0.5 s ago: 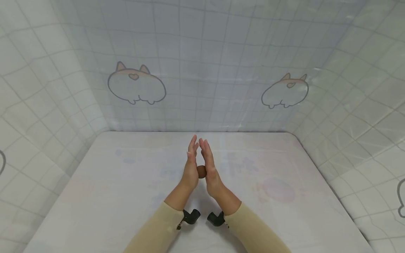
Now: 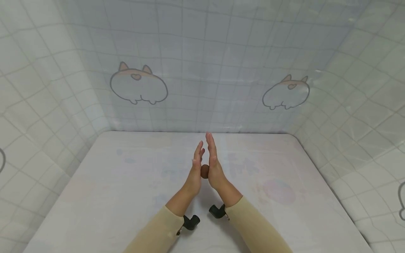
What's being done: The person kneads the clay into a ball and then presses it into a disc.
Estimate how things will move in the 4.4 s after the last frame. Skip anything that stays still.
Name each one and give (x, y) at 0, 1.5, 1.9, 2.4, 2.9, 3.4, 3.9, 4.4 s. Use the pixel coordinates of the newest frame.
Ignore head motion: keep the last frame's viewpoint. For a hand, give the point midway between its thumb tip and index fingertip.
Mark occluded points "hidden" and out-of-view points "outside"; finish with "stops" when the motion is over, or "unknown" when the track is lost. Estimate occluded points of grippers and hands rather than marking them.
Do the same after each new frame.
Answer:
brown clay ball: (205, 171) (200, 174) (202, 175) (208, 176) (207, 177) (206, 176) (205, 173) (213, 170)
left hand: (192, 149) (183, 142) (187, 144) (197, 153) (194, 154) (192, 151) (190, 150) (183, 150)
right hand: (207, 146) (200, 159) (205, 161) (211, 151) unknown

